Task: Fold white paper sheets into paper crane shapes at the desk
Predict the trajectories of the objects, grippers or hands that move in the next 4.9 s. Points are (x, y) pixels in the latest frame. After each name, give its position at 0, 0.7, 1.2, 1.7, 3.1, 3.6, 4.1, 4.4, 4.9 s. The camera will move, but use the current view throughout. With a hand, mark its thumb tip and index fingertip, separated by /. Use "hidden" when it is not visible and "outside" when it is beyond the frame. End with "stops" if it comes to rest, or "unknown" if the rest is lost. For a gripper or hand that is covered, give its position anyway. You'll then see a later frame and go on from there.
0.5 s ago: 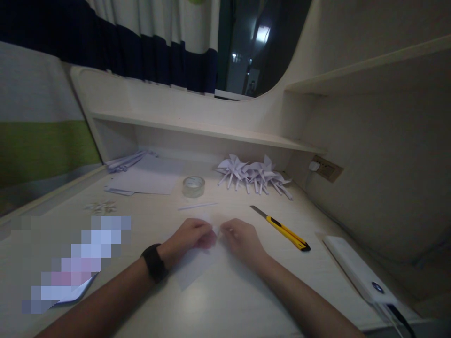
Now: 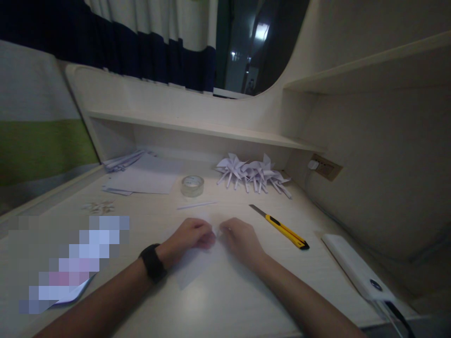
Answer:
left hand: (215, 228)/(214, 235) (213, 227)/(213, 230) (216, 235)/(214, 234) (217, 238)/(213, 240) (219, 241)/(215, 243) stops

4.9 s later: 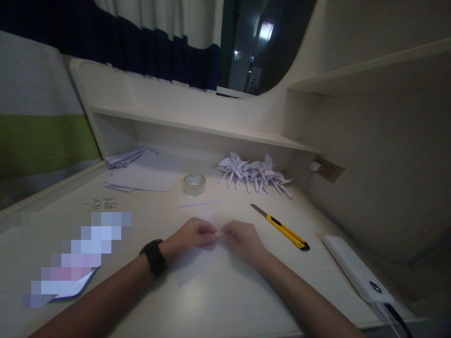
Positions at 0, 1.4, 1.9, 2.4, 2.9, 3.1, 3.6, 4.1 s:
white square paper sheet: (199, 252) (189, 217) (198, 208) stops
yellow utility knife: (283, 229) (282, 231) (240, 229) (232, 238) stops
left hand: (221, 239)/(217, 241) (188, 212)/(192, 211) (194, 206)/(199, 198) (197, 206)/(202, 198) (196, 206)/(202, 196) (197, 205)/(203, 197) stops
right hand: (225, 235)/(220, 235) (275, 227)/(274, 223) (237, 232)/(230, 214) (232, 242)/(221, 221) stops

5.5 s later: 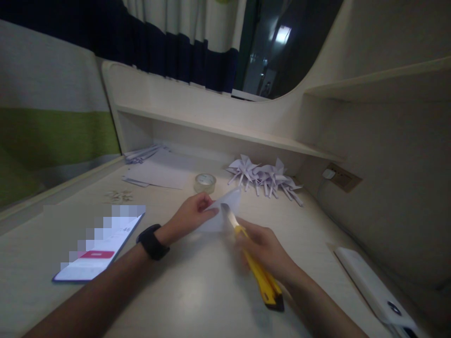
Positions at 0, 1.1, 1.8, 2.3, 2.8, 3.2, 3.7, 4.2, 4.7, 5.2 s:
white square paper sheet: (219, 211) (216, 243) (218, 242) (220, 240) (223, 241) (224, 245) (223, 247) (221, 250) stops
yellow utility knife: (250, 255) (287, 245) (293, 250) stops
left hand: (219, 208)/(214, 209) (210, 230)/(223, 215) (212, 226)/(215, 220) (205, 225)/(204, 218) (224, 221)/(220, 215) (223, 219)/(227, 218) (217, 231)/(226, 227) (223, 228)/(225, 228) (223, 229)/(224, 232) (224, 235)/(224, 231)
right hand: (238, 236)/(232, 218) (278, 238)/(272, 231) (254, 242)/(248, 238) (252, 236)/(251, 234) (250, 237)/(251, 235) (246, 231)/(243, 232) (240, 233)/(233, 232) (240, 234)/(234, 235) stops

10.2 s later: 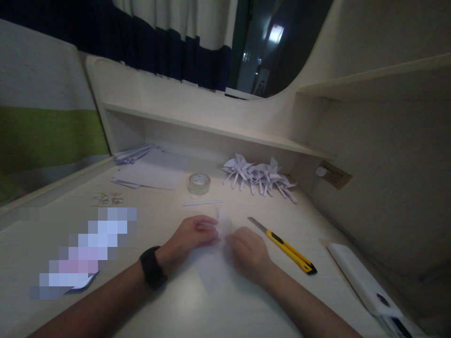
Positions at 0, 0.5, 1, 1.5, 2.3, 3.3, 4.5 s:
left hand: (220, 234)/(217, 225) (220, 236)/(219, 228) (220, 239)/(220, 228) (216, 238)/(221, 226) (214, 237)/(222, 228) (216, 235)/(216, 239) (215, 237)/(215, 239)

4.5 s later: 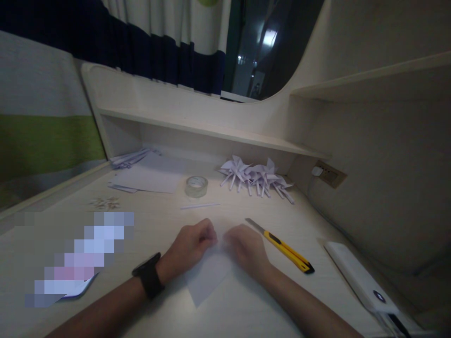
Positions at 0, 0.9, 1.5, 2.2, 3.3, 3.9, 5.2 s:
left hand: (213, 239)/(212, 241) (215, 239)/(213, 239) (220, 242)/(215, 251) (218, 245)/(217, 252) (212, 238)/(213, 249) (218, 239)/(215, 252) (221, 243)/(221, 249)

